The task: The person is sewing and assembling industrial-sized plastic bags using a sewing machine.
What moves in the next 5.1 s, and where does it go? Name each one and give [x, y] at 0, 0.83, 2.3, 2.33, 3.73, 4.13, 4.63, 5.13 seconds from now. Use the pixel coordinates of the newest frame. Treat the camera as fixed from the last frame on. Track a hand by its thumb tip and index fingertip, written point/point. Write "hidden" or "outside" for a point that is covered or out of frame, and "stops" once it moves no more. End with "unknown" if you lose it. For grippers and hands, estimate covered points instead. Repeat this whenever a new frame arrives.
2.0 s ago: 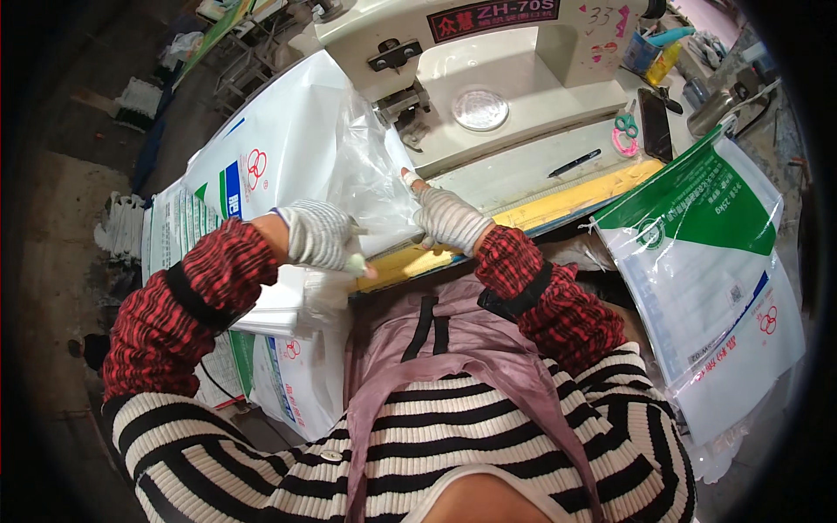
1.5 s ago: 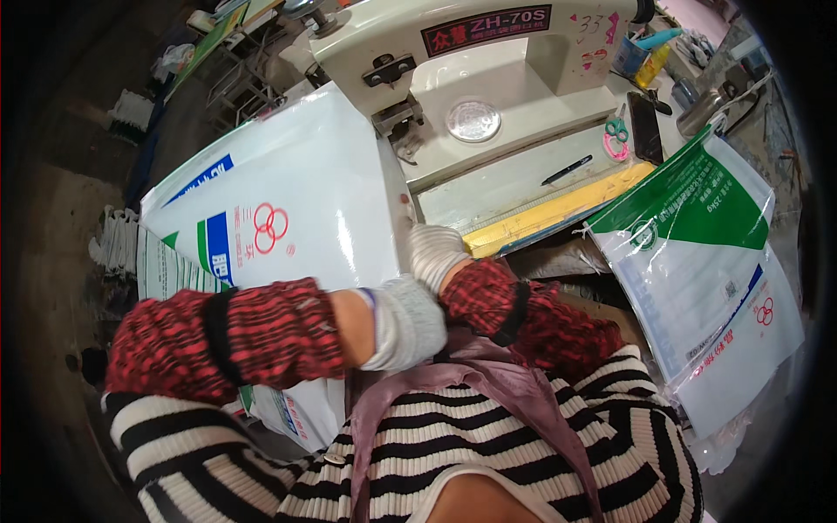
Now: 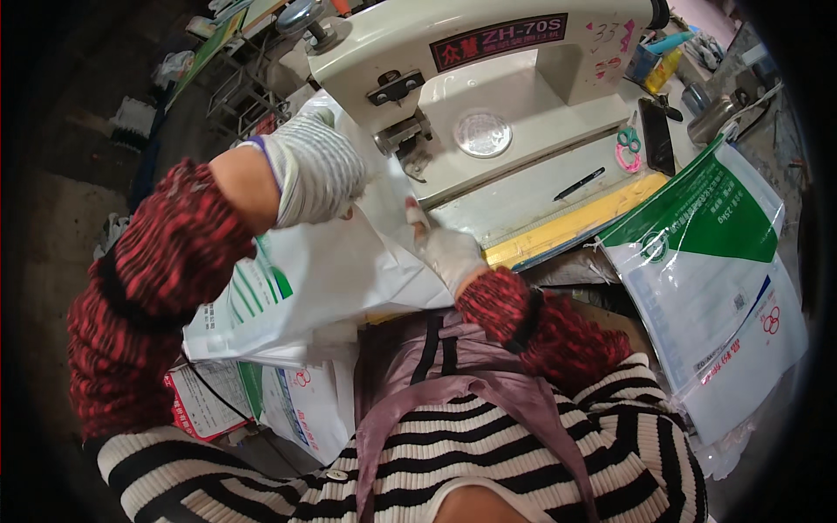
white woven plastic bag with green and blue print: [294, 261] [283, 241] [282, 235] [281, 235] [250, 304] [243, 294] [249, 316] [280, 321]
left hand: [355, 250]/[370, 215] [365, 277]/[370, 256] [454, 335]/[433, 317] [443, 341]/[428, 324] [345, 377]/[355, 342] [251, 328]/[252, 328] [293, 382]/[310, 354] [320, 407]/[329, 394]
right hand: [418, 254]/[420, 203] [418, 304]/[415, 303] [419, 270]/[426, 269] [419, 273]/[429, 269] [355, 251]/[346, 248] [361, 345]/[347, 346] [346, 409]/[321, 392] [378, 325]/[370, 324]

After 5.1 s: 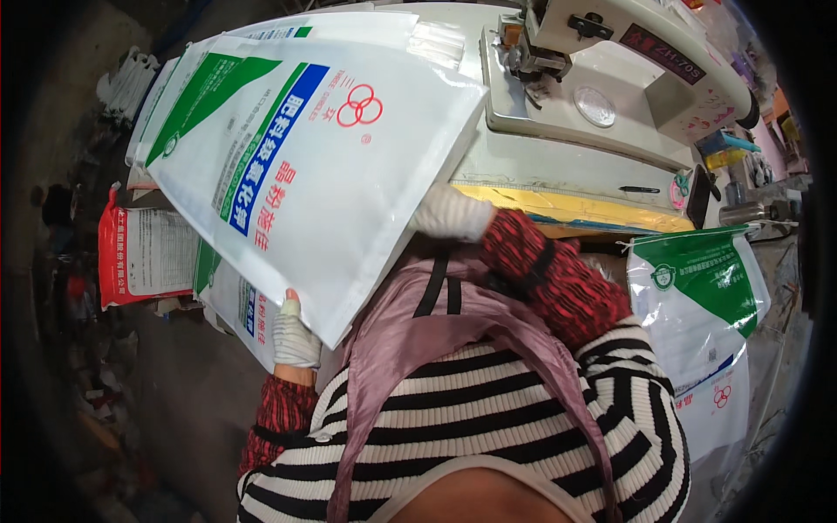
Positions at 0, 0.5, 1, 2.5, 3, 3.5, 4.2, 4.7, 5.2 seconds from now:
white woven plastic bag with green and blue print: [294, 163] [311, 161] [265, 187] [254, 296] [254, 283] [242, 291] [235, 259] stops
white woven plastic bag with green and blue print: [301, 31] [301, 31] [301, 31] [301, 31] [301, 31] [301, 31] [301, 31] [301, 31] [267, 89]
left hand: [287, 294]/[300, 285] [284, 313]/[307, 308] [315, 342]/[322, 337] [335, 384]/[346, 402] [322, 380]/[300, 371] [315, 350]/[293, 318] [351, 332]/[350, 310] [346, 228]/[352, 221] [409, 115]/[392, 112]
right hand: [414, 212]/[402, 210] [483, 146]/[474, 131] [458, 154]/[461, 146] [388, 234]/[389, 222] [394, 236]/[390, 222] [399, 233]/[393, 212] [379, 234]/[371, 219] [379, 239]/[380, 233] [434, 175]/[429, 180]

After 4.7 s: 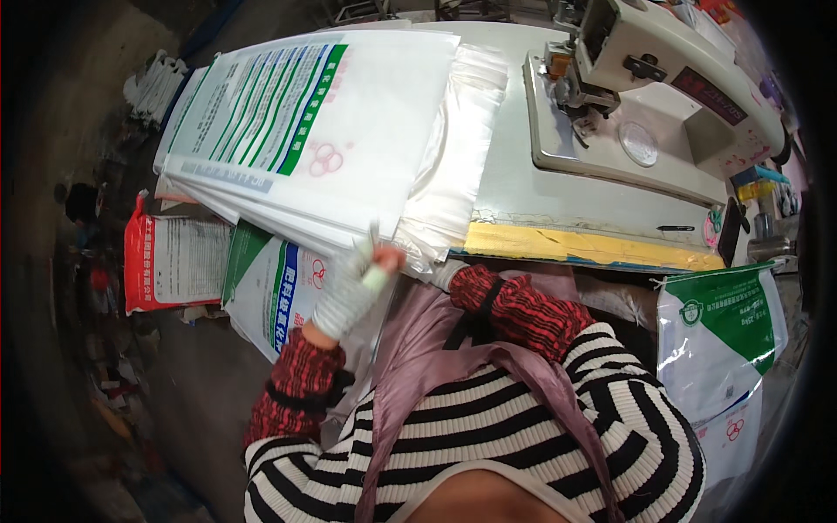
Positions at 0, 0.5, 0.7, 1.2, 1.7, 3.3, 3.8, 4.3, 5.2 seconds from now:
white woven plastic bag with green and blue print: [307, 124] [307, 118] [309, 117] [310, 115] [310, 113] [323, 147] [317, 168] [309, 215] [329, 186]
left hand: [389, 263]/[394, 255] [449, 150]/[433, 146] [456, 159]/[441, 148] [432, 137]/[431, 142] [404, 124]/[403, 134] [293, 228]/[297, 240] [311, 323]/[308, 308] [399, 265]/[387, 250] [215, 295]/[210, 279]
right hand: [415, 263]/[416, 257] [473, 218]/[468, 221] [489, 137]/[480, 142] [448, 139]/[451, 146] [451, 138]/[448, 148] [469, 129]/[466, 127] [467, 89]/[458, 80] [471, 207]/[454, 205] [513, 230]/[485, 223]

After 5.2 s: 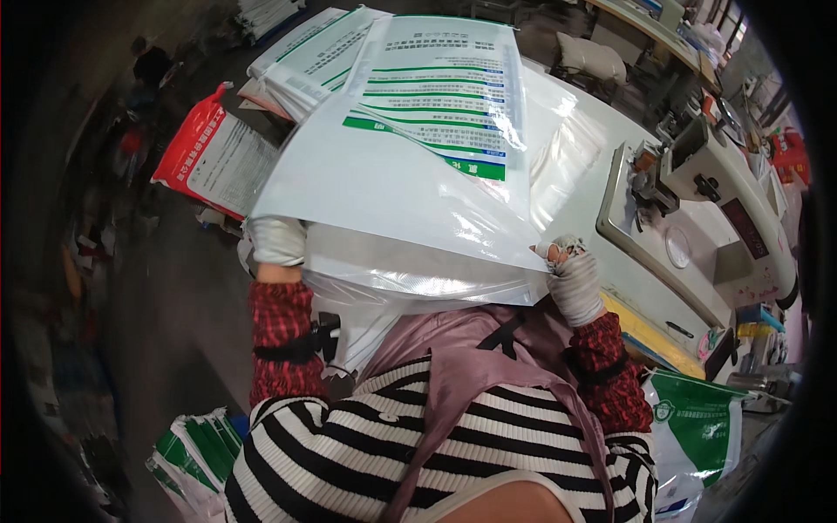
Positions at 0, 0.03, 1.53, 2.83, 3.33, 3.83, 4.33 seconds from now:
white woven plastic bag with green and blue print: [418, 157] [420, 157] [546, 109] [584, 109] [566, 116] [539, 126] [547, 130]
left hand: [277, 186]/[275, 173] [264, 188]/[267, 172] [563, 155]/[567, 145] [578, 252]/[570, 248] [611, 276]/[610, 270] [578, 303]/[573, 299] [593, 314]/[590, 308]
right hand: [557, 261]/[539, 245] [557, 264]/[539, 248] [585, 241]/[597, 213] [597, 228]/[607, 212] [584, 234]/[598, 220] [592, 230]/[607, 212] [578, 242]/[593, 222]

